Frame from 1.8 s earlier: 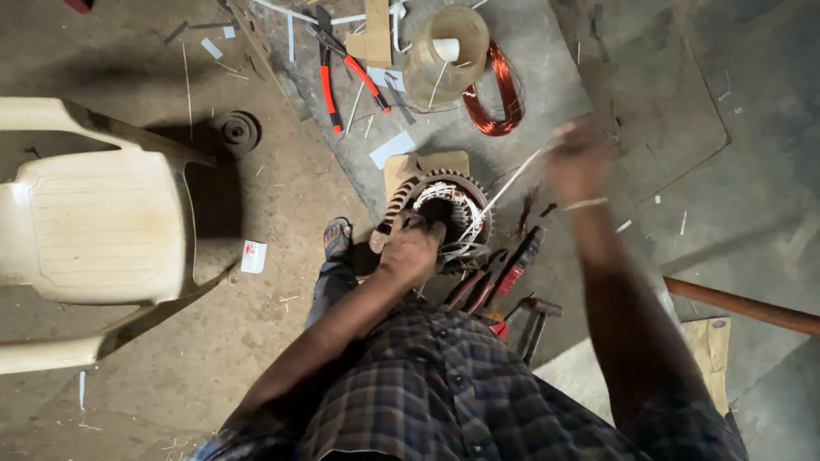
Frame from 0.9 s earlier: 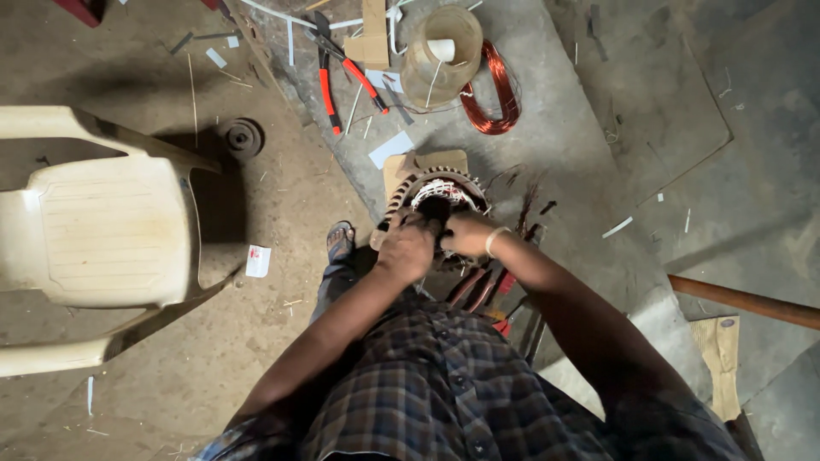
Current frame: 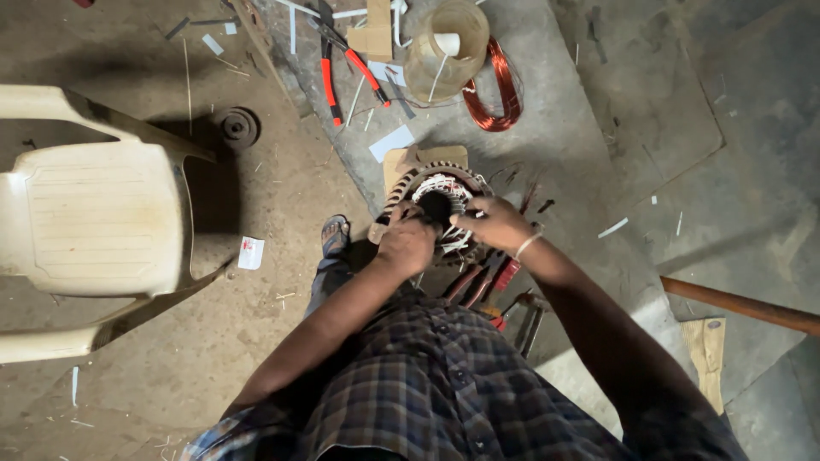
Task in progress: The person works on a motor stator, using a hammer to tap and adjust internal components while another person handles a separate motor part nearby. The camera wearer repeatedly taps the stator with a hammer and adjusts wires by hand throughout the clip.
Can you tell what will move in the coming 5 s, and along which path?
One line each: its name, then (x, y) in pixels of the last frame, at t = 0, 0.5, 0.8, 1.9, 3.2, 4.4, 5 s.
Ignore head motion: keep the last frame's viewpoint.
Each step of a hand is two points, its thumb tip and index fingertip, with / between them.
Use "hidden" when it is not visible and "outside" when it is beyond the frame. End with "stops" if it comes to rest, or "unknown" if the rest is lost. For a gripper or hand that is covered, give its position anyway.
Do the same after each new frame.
small hammer with reddish head: (534, 323) (534, 323) (534, 323) (486, 284) (496, 248) (501, 249) (467, 268)
white binding string: (455, 233) (458, 229) (464, 228) (469, 245) (466, 270) (468, 269) (443, 276)
left hand: (428, 238)/(432, 234) (434, 238)/(432, 231) (445, 228)/(455, 219) (470, 231)/(477, 228) (444, 302)/(453, 298) (456, 307)/(462, 305) (432, 300)/(438, 300)
right hand: (450, 222)/(465, 214) (444, 207)/(461, 197) (492, 216)/(499, 208) (463, 302)/(481, 275) (496, 273)/(498, 233) (486, 278)/(495, 244) (468, 299)/(472, 269)

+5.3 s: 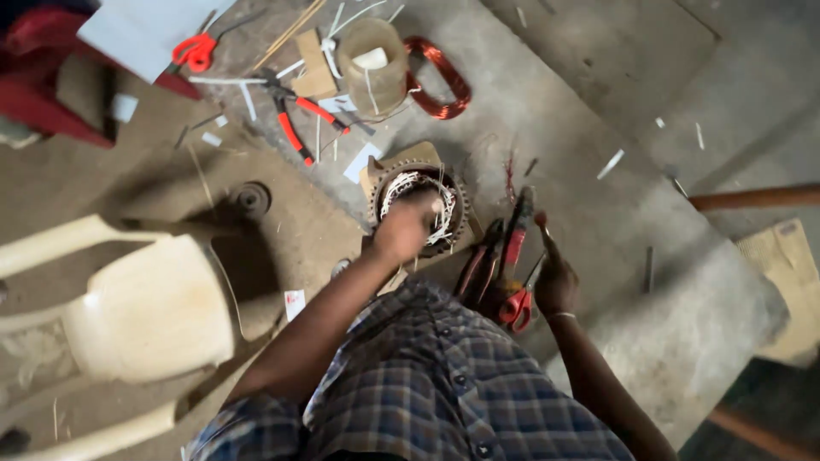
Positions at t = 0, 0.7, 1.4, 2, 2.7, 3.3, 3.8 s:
small hammer with reddish head: (548, 243) (533, 252) stops
white binding string: (439, 224) (447, 209) (450, 219) (430, 238) (447, 237) (421, 257) (433, 251)
left hand: (426, 225)/(443, 208) (434, 208)/(443, 195) (424, 243)/(415, 231) (417, 246)/(418, 241) (426, 241)/(416, 234) (424, 245)/(414, 238) (434, 245)/(420, 234)
right hand: (546, 262)/(548, 234) (441, 214)/(436, 207) (438, 219)/(435, 221) (444, 261)/(436, 253) (451, 239)/(447, 232) (432, 285)/(417, 270) (419, 211)/(422, 206)

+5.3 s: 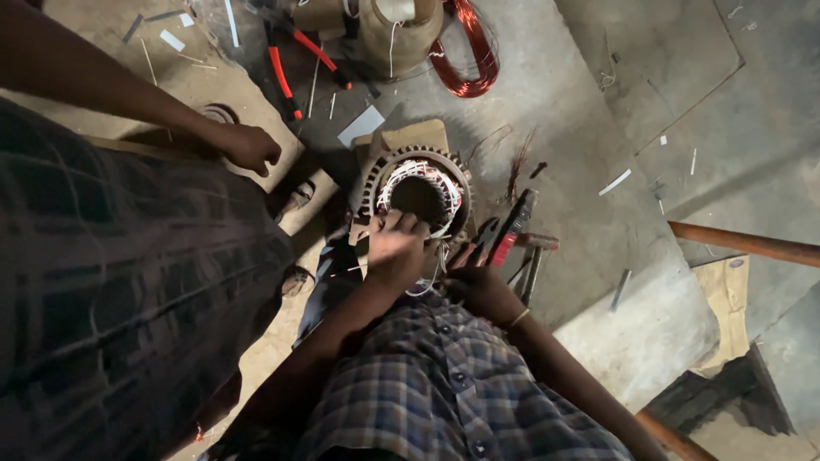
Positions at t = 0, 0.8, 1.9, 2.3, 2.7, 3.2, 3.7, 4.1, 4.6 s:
white binding string: (436, 269) (450, 271) (431, 225) (430, 240) (429, 239) (427, 238) (425, 236) (404, 212) (438, 211)
left hand: (436, 245)/(423, 229) (438, 246)/(423, 215) (414, 247)/(414, 236) (411, 246)/(410, 241) (419, 250)/(417, 233) (429, 247)/(416, 237) (408, 227)/(409, 219) (403, 213)/(401, 199) (446, 193)/(447, 203)
right hand: (451, 281)/(449, 281) (433, 214)/(436, 210) (427, 186)/(419, 187) (423, 211)/(429, 214) (424, 209)/(415, 203) (425, 210)/(417, 207) (420, 202)/(418, 185) (406, 210)/(409, 199) (510, 290)/(522, 295)

